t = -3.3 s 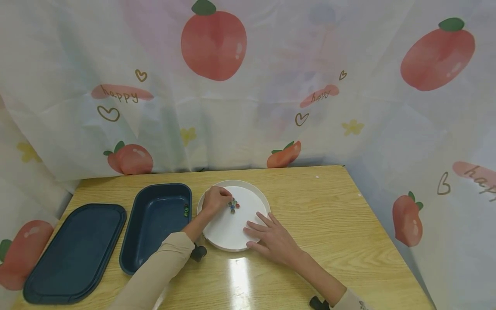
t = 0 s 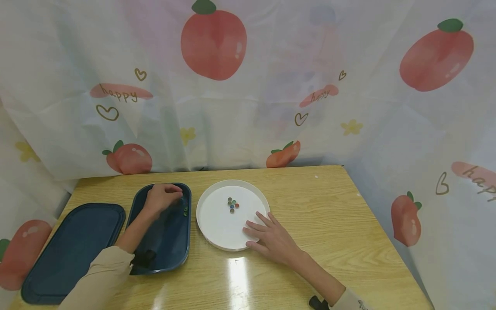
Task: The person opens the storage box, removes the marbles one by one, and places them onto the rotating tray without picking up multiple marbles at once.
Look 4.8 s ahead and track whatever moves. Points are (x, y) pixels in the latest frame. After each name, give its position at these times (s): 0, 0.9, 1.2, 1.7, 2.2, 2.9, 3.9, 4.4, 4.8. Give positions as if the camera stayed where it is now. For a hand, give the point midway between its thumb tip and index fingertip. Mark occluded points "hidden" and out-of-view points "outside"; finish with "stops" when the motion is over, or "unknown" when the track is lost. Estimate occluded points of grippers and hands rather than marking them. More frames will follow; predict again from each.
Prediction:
red-orange glass marble: hidden (217, 202) (223, 204) (230, 207) (227, 208) (228, 209) stops
left hand: (192, 192) (227, 200) (233, 202) (239, 207) (235, 208) (237, 208) (237, 197) (222, 189) (204, 190)

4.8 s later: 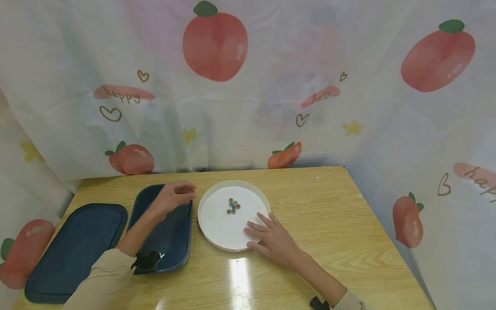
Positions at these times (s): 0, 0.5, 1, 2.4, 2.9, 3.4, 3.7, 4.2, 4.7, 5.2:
green glass marble: (187, 209) (187, 209) hidden (191, 190) (214, 194) (223, 200) (228, 200) (232, 201) (229, 206) (229, 207)
left hand: (205, 191) (196, 198) (197, 206) (200, 188) (222, 193) (233, 198) (237, 198) (242, 199) (239, 204) (237, 206)

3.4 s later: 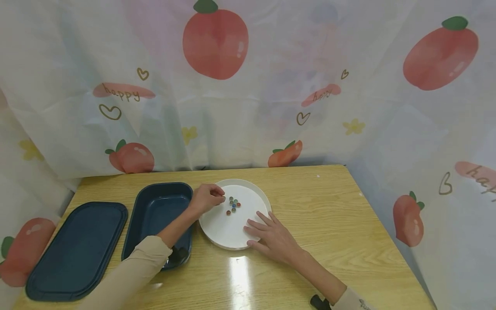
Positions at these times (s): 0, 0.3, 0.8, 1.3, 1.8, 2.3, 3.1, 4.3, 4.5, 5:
left hand: (234, 197) (238, 197) (242, 198) (239, 202) (238, 205) (239, 206) (233, 190) (198, 204) (197, 207) (197, 211)

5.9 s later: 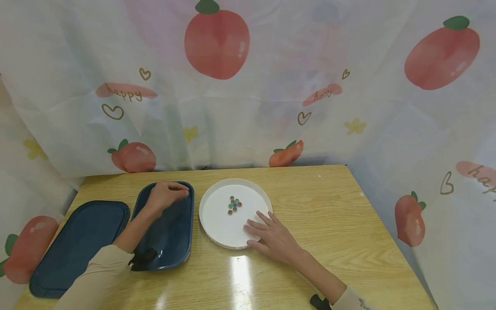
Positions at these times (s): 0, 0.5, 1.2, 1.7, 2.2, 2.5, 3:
green glass marble: (188, 193) (205, 190) (223, 192) (228, 195) (228, 200) (228, 201) hidden
left hand: (198, 190) (214, 188) (233, 189) (238, 194) (237, 198) (238, 199) unknown

